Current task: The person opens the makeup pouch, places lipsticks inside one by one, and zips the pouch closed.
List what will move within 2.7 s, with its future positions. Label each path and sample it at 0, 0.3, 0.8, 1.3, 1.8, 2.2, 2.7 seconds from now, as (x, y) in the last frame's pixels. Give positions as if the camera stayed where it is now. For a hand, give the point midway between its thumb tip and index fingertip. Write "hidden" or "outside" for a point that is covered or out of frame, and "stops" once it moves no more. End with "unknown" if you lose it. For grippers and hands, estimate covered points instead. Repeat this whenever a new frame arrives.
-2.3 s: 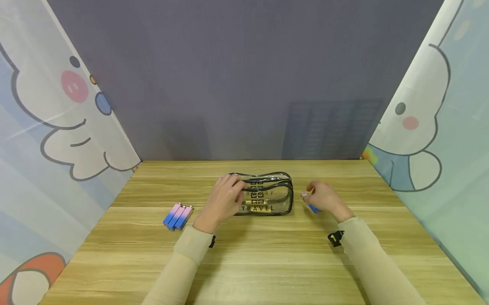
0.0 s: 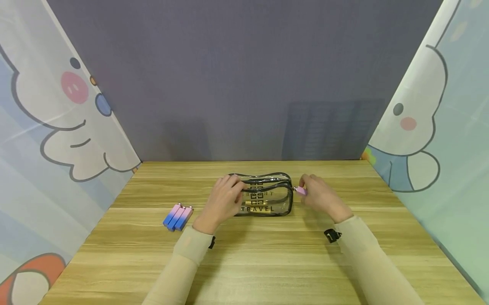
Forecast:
pink and blue lipstick: (303, 191) (302, 188) (300, 182) (295, 177) (288, 171) (280, 171) (270, 172)
right hand: (304, 197) (304, 194) (302, 188) (294, 180) (288, 174) (279, 173) (268, 174)

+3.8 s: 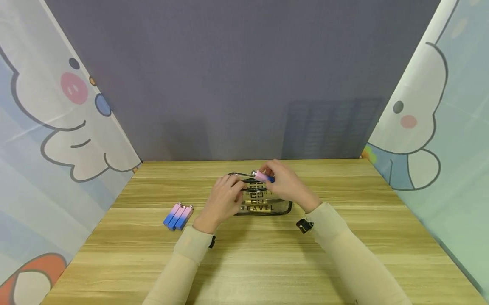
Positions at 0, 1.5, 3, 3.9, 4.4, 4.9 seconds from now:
pink and blue lipstick: (264, 177) (246, 205) stops
left hand: (242, 193) (242, 193) (242, 191) (229, 190) (215, 193) (201, 198)
right hand: (262, 179) (272, 189) (278, 190) stops

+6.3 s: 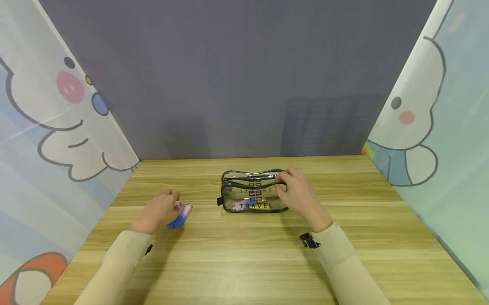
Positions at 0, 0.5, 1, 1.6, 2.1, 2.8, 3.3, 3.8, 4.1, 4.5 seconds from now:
pink and blue lipstick: hidden (173, 206) (172, 206) (171, 206) (173, 203) (182, 200) (187, 198) (193, 193) (195, 192) (200, 189)
left hand: (172, 208) (167, 213) (165, 212) (164, 212) (168, 209) (178, 205) (182, 203) (189, 198) (191, 196) (195, 194)

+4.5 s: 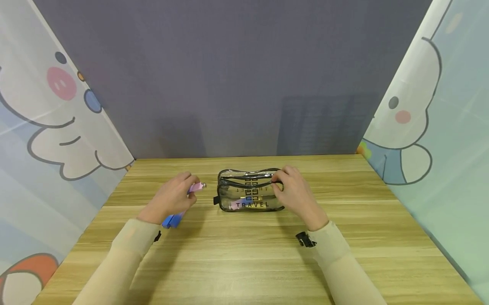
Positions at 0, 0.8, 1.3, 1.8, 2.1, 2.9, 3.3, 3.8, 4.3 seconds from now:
pink and blue lipstick: (196, 188) (205, 182) (211, 179) (217, 175) (221, 174) (233, 172) (240, 172) (247, 172) (252, 172)
left hand: (191, 193) (199, 186) (204, 183) (211, 179) (216, 178) (229, 177) (236, 177) (243, 176) (250, 177)

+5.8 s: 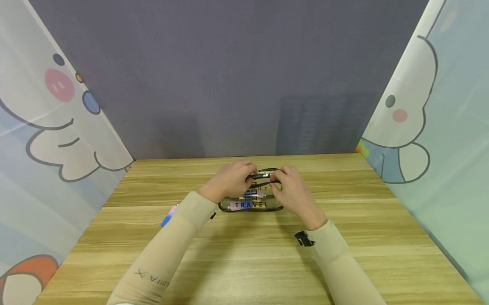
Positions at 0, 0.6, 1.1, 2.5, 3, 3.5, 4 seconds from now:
left hand: (254, 179) (246, 180) (236, 180) (201, 186) (190, 193) (181, 200) (176, 206)

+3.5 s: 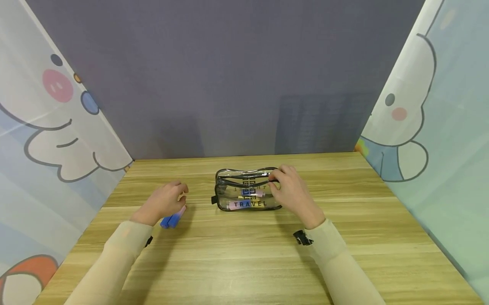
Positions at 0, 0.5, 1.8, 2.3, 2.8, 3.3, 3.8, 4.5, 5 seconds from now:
pink and blue lipstick: (165, 222) (165, 222) (170, 209) (168, 210) (171, 206) (174, 204) (180, 202) (187, 201) (191, 197)
left hand: (180, 199) (175, 205) (166, 213) (161, 217) (166, 212) (169, 209) (176, 207) (182, 207) (184, 204)

